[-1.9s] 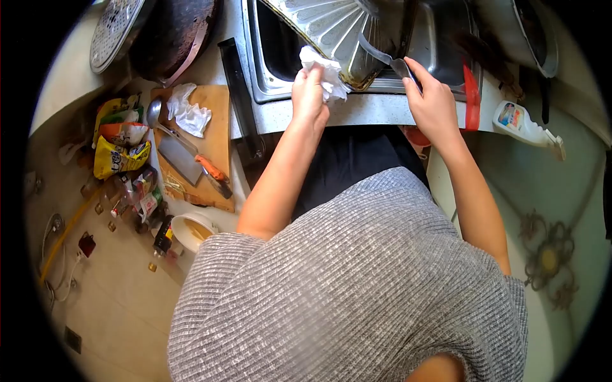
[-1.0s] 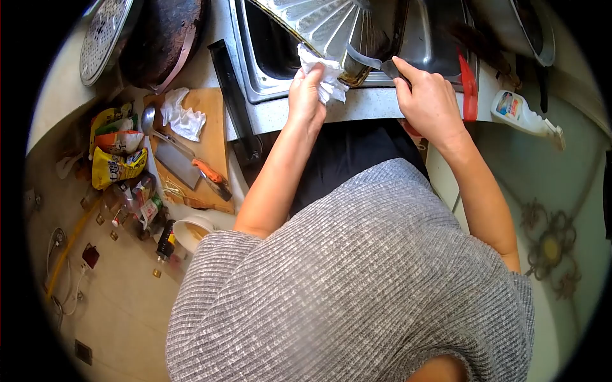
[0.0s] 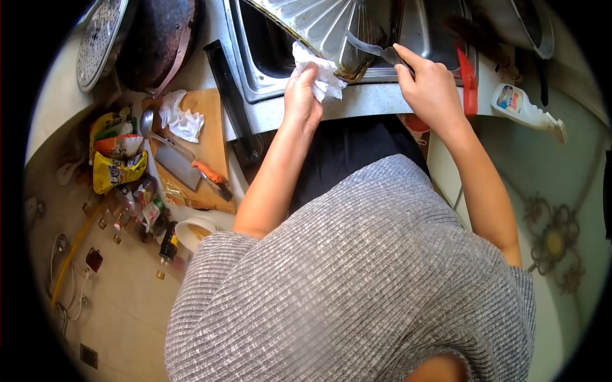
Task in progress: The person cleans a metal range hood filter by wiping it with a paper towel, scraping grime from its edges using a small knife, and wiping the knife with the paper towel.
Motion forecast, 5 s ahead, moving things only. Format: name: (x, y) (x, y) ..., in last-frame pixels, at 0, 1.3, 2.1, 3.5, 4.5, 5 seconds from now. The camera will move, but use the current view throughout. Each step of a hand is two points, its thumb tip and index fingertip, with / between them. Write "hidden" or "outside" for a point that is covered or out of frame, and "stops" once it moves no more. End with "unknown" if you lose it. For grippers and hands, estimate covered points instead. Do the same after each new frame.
small black-handled knife: (384, 53) (382, 50) (372, 84) (378, 85) stops
left hand: (313, 66)/(314, 54) (314, 65)/(313, 55) (312, 68)/(314, 55) (309, 70)/(313, 58) (304, 69)/(310, 60) (297, 77)/(307, 69)
right hand: (403, 66)/(399, 51) (399, 62)/(396, 47) (392, 103)/(386, 80) (402, 101)/(391, 78) (407, 98)/(397, 77) (401, 96)/(394, 80)

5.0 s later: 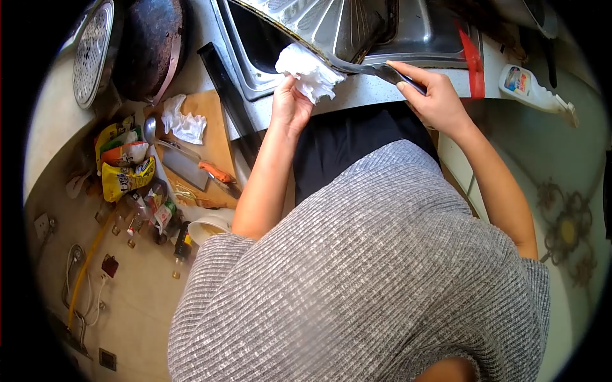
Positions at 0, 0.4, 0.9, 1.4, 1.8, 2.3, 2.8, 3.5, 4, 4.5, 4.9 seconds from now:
crumpled white paper towel: (309, 72) (293, 71) (292, 68) (315, 74) (308, 74) (286, 71) (303, 76) (283, 82) (329, 79) stops
small black-handled knife: (377, 70) (365, 75) (377, 74) (375, 69) (368, 68) (356, 86) (361, 87) (381, 95) (397, 71) (400, 82) (396, 71)
left hand: (293, 71)/(303, 62) (280, 72)/(291, 59) (289, 66)/(285, 56) (304, 68)/(310, 58) (291, 67)/(304, 58) (282, 76)/(277, 65) (292, 77)/(294, 62) (274, 77)/(278, 68) (321, 68)/(322, 62) (327, 72)/(327, 63) (327, 72)/(327, 64)
right hand: (401, 83)/(393, 67) (391, 89)/(380, 70) (400, 92)/(392, 69) (397, 83)/(388, 62) (393, 80)/(377, 64) (386, 99)/(374, 77) (387, 104)/(377, 79) (406, 112)/(397, 91) (415, 88)/(406, 75) stops

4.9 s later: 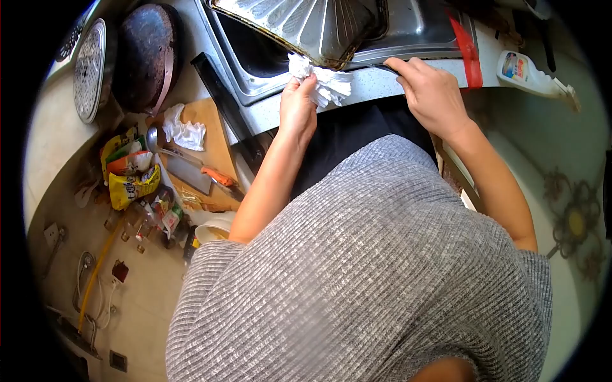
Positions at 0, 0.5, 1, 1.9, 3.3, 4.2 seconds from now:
small black-handled knife: (381, 65) (379, 67) (378, 55) (386, 49) (383, 53) (385, 45)
left hand: (314, 72)/(314, 64) (314, 73)/(316, 65) (314, 74)/(317, 68) (322, 80)/(323, 71) (323, 80)/(324, 72) (316, 71)/(314, 71)
right hand: (402, 81)/(392, 66) (402, 79)/(392, 64) (401, 62)/(389, 49) (406, 52)/(394, 42) (405, 50)/(390, 42) (405, 43)/(393, 34)

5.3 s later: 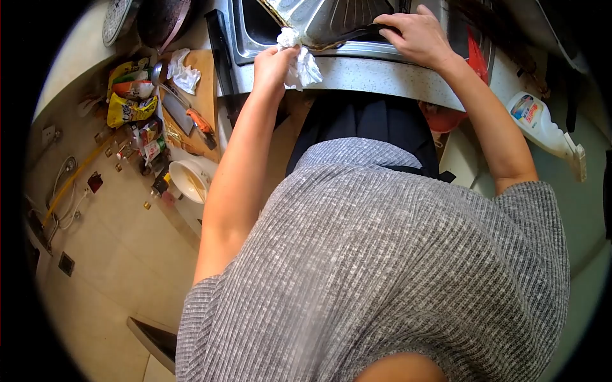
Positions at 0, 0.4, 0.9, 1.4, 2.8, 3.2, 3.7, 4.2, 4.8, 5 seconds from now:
crumpled white paper towel: (299, 58) (300, 58) (299, 59) (299, 60) (300, 60) (301, 59) (301, 60) (299, 60) (296, 68) (290, 67)
small black-handled knife: (368, 29) (373, 27) (369, 25) (371, 26) (380, 36) (379, 36) (372, 39) (366, 40) (356, 40) (348, 50)
left hand: (297, 49)/(299, 48) (299, 49)/(299, 49) (298, 49)/(300, 49) (298, 49)/(299, 48) (300, 49)/(301, 50) (300, 49)/(301, 49) (300, 49)/(301, 49) (299, 50)/(301, 50) (281, 62)/(288, 59) (273, 62)/(284, 58)
right hand: (384, 31)/(382, 24) (390, 29)/(385, 22) (386, 28)/(382, 23) (388, 29)/(386, 24) (397, 39)/(391, 29) (395, 39)/(390, 30) (387, 41)/(384, 29) (380, 41)/(378, 33) (368, 47)/(366, 48) (364, 58)/(364, 49)

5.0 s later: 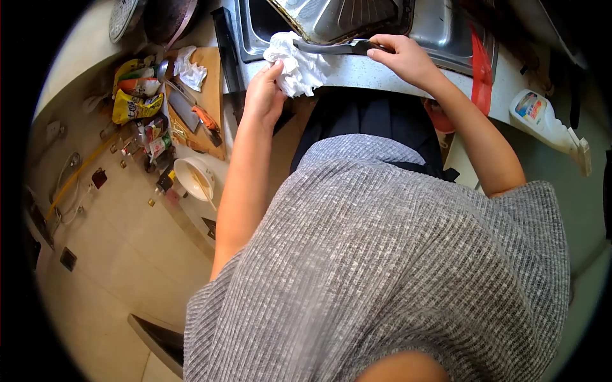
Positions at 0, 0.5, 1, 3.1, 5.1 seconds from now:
crumpled white paper towel: (296, 63) (297, 65) (237, 64) (310, 51) hidden
small black-handled knife: (354, 47) (344, 68) (388, 57) (359, 23) hidden
left hand: (279, 58)/(290, 54) (288, 65)/(292, 56) (231, 63)/(237, 53) (308, 42)/(304, 39) unknown
right hand: (369, 54)/(369, 46) (357, 74)/(357, 68) (398, 67)/(397, 63) (369, 15)/(364, 12) unknown

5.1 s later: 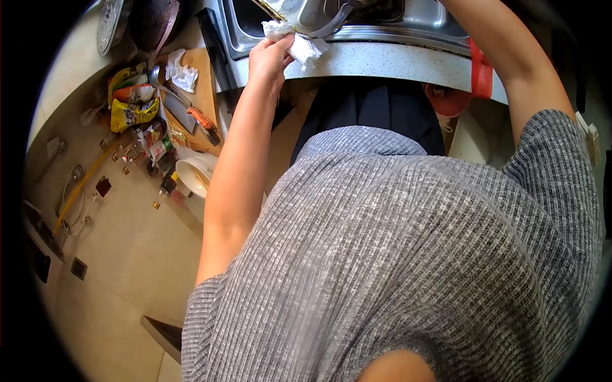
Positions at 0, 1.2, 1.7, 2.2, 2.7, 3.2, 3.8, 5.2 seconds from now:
small black-handled knife: hidden (349, 46) (375, 25) (363, 18) (355, 14) (355, 49) (381, 38) (385, 33)

